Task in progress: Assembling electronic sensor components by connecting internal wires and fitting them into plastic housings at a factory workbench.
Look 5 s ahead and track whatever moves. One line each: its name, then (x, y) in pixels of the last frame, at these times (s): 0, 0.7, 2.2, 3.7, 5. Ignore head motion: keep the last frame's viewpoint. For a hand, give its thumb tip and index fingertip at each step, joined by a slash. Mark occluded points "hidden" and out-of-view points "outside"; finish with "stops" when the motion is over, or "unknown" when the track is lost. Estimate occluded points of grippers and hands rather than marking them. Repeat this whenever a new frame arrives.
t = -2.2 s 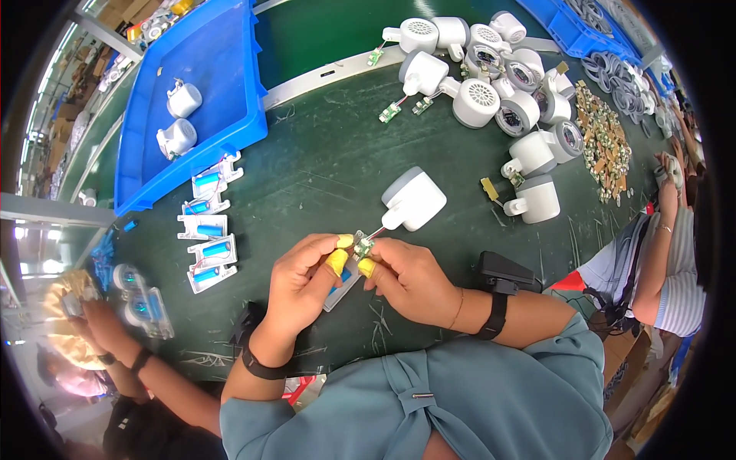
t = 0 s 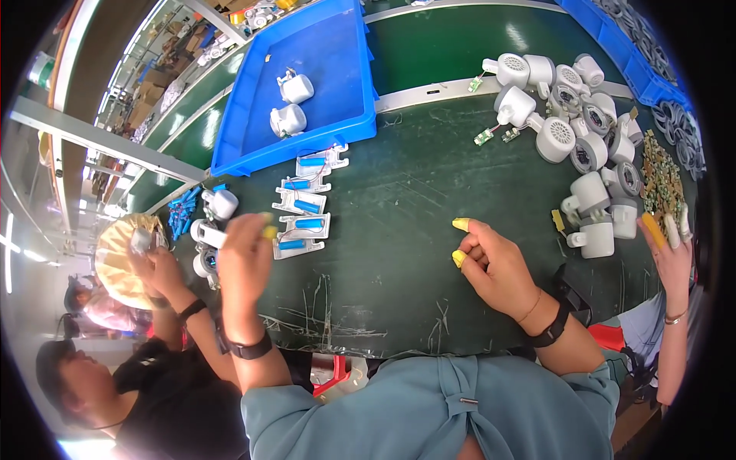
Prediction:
white fan head with wired circuit board: (588, 193) (588, 193) (481, 188) (476, 195) (455, 201)
white holder with blue battery: (297, 245) (424, 274) (420, 279) (423, 285) (405, 266)
left hand: (257, 238)/(256, 219) (388, 293)/(412, 281) (432, 252)/(440, 243) (432, 256)/(439, 246) (401, 243)/(407, 230)
right hand: (462, 259)/(459, 225) (464, 251)/(463, 225) (461, 247)/(454, 255) (455, 256)/(450, 252) (444, 266)/(449, 265)

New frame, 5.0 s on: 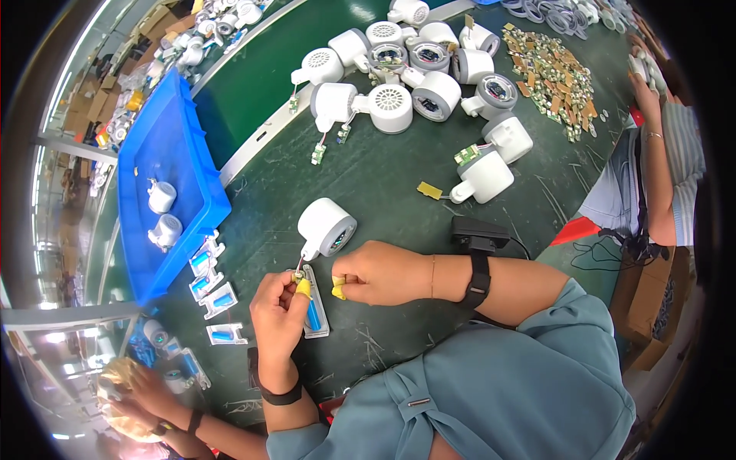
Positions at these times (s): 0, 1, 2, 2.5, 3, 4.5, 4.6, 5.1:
white fan head with wired circuit board: (325, 227) (164, 338) stops
white holder with blue battery: (313, 310) (186, 356) stops
white fan head with wired circuit board: (485, 177) (485, 177) (485, 177) (431, 169) (381, 164) (350, 230) (349, 232) (344, 239)
white holder with blue battery: (227, 335) (233, 332) (316, 312) (321, 302) (316, 302) (314, 301) (313, 302) (301, 299)
left hand: (299, 293)/(298, 278) (206, 340)/(198, 335) (313, 300)/(318, 290) (316, 304)/(320, 292) (318, 302)/(323, 289) (322, 307)/(326, 297) (323, 307)/(325, 296) (325, 309)/(318, 302)
right hand: (343, 294)/(349, 289) (354, 286)/(352, 283) (361, 276)/(358, 262) (404, 189)/(374, 164) (429, 198)/(422, 189) (349, 293)/(342, 298) (348, 295)/(343, 300) (349, 296)/(340, 291)

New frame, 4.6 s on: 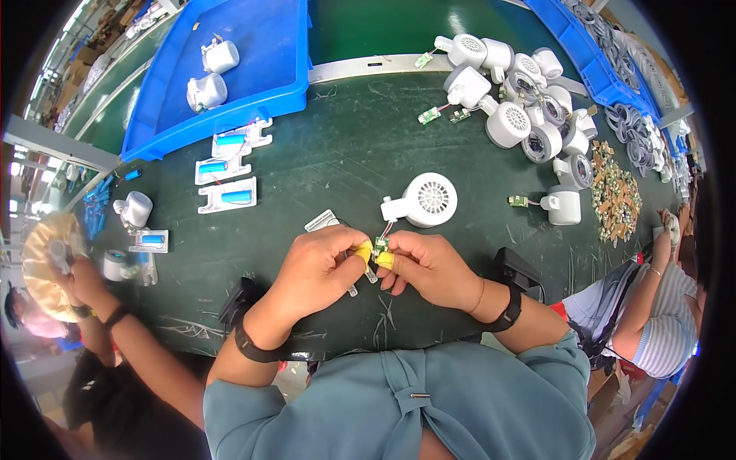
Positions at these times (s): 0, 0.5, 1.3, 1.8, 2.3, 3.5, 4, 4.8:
white fan head with wired circuit board: (428, 200) (423, 204) (424, 197) (418, 200) (411, 198) (146, 218) stops
white holder with blue battery: (338, 248) (327, 239) (323, 233) (310, 225) (307, 221) (157, 248) (141, 256) (141, 256)
white holder with blue battery: (229, 195) (229, 195) (229, 195) (229, 195) (229, 195) (229, 195) (291, 224) (311, 234)
left hand: (357, 258)/(366, 249) (358, 262)/(356, 251) (358, 261)/(363, 238) (350, 250)/(359, 227) (347, 251)/(352, 230) (123, 236)/(118, 227) (296, 247)/(290, 224) (312, 230)/(320, 214)
right hand: (388, 259)/(376, 261) (387, 260)/(381, 251) (385, 258)/(381, 244) (413, 233)/(451, 174) (408, 226)/(439, 170) (407, 231)/(401, 206) (402, 236)/(397, 209) (468, 301)/(481, 282)

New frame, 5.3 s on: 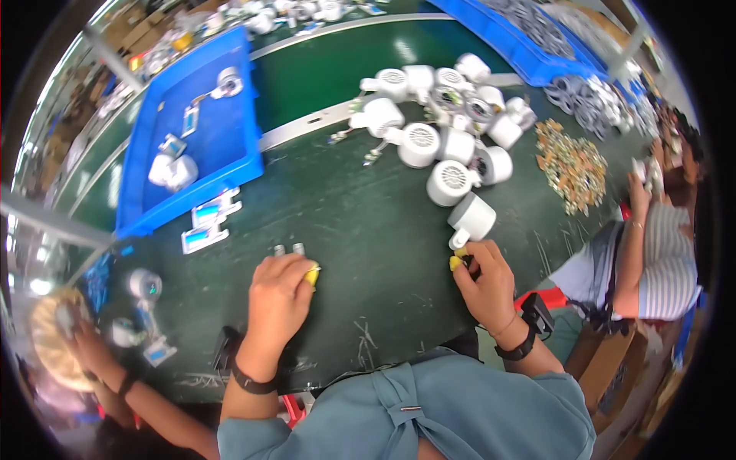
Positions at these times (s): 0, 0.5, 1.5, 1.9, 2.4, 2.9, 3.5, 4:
white fan head with wired circuit board: (471, 217) (331, 213) (321, 221) (328, 220) (320, 221) (317, 227) (326, 223) (328, 223)
white holder with blue battery: (289, 264) (333, 307) (345, 312) (342, 313) (333, 315) (336, 322) (355, 317) (340, 322)
left hand: (303, 280)/(307, 268) (320, 287)/(328, 275) (344, 282)/(346, 272) (343, 283)/(342, 274) (336, 284)/(335, 274) (347, 290)/(342, 281) (359, 283)/(353, 279) (351, 296)/(348, 283)
right hand: (460, 264)/(465, 251) (356, 260)/(349, 254) (361, 267)/(356, 268) (362, 269)/(356, 266) (355, 277)/(348, 267) (354, 287)/(348, 281) (362, 268)/(363, 271) (378, 282)/(370, 272)

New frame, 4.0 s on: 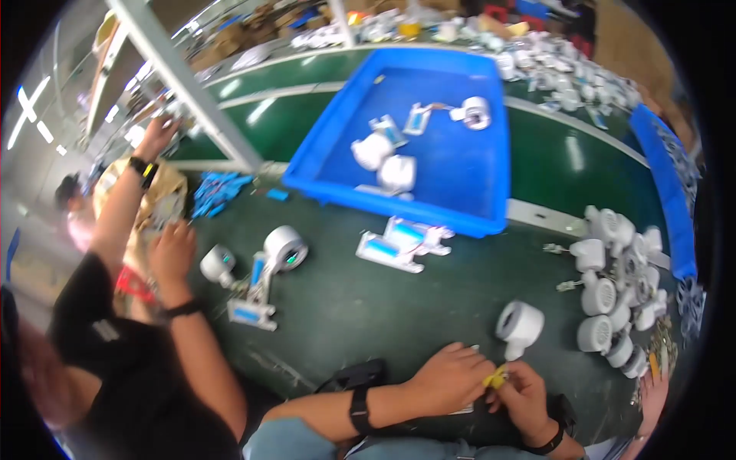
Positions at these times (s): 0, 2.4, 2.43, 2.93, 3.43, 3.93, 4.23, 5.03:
white holder with blue battery: (462, 404) (464, 403) (466, 403) (463, 382) (465, 392) (462, 393) (465, 397) (463, 380)
left hand: (485, 388)/(491, 377) (488, 382)/(491, 375) (486, 383)/(490, 374) (470, 368)/(481, 358) (466, 378)/(482, 368) (468, 380)/(480, 371) (468, 380)/(483, 371) (468, 372)/(483, 352)
right hand: (502, 385)/(502, 373) (510, 379)/(505, 374) (506, 378)/(502, 375) (490, 385)/(483, 374) (492, 383)/(483, 381) (489, 386)/(488, 381) (489, 382)/(490, 374) (519, 356)/(550, 328)

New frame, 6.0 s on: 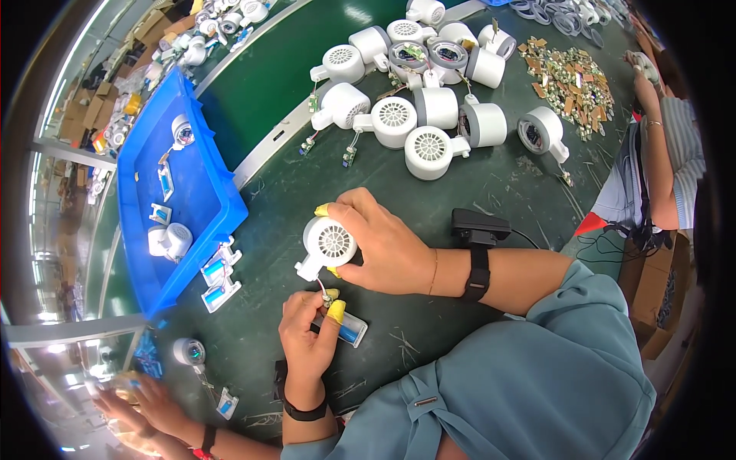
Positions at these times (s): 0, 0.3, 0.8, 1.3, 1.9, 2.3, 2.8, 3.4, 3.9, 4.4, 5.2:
white fan head with wired circuit board: (330, 242) (331, 242) (332, 239) (337, 260) (331, 253) (329, 252) (327, 255) (327, 274) (339, 265) (182, 208) (149, 209)
white holder with blue battery: (346, 329) (347, 330) (332, 314) (330, 302) (363, 329) (363, 328) (362, 329) (315, 309) (363, 332) (188, 243) (184, 218)
white holder with blue battery: (220, 294) (220, 294) (220, 294) (220, 294) (220, 294) (220, 294) (220, 294) (220, 294) (220, 294) (220, 294) (295, 300)
white holder with blue battery: (219, 266) (219, 266) (219, 266) (219, 266) (219, 266) (219, 266) (219, 266) (219, 266) (219, 266) (219, 266) (281, 261)
left hand: (337, 309)/(332, 296) (335, 308)/(331, 295) (344, 308)/(333, 295) (370, 320)/(356, 301) (356, 314)/(350, 303) (357, 312)/(349, 303) (355, 313)/(346, 302) (361, 314)/(347, 307) (371, 323)/(359, 313) (164, 226)/(157, 217) (287, 297)/(283, 284)
right hand: (342, 263)/(328, 212) (343, 263)/(328, 212) (345, 272)/(332, 205) (357, 291)/(332, 217) (351, 281)/(336, 216) (349, 278)/(331, 219) (347, 278)/(327, 222) (348, 282)/(322, 230) (360, 275)/(336, 253) (357, 284)/(328, 278) (352, 288)/(326, 281)

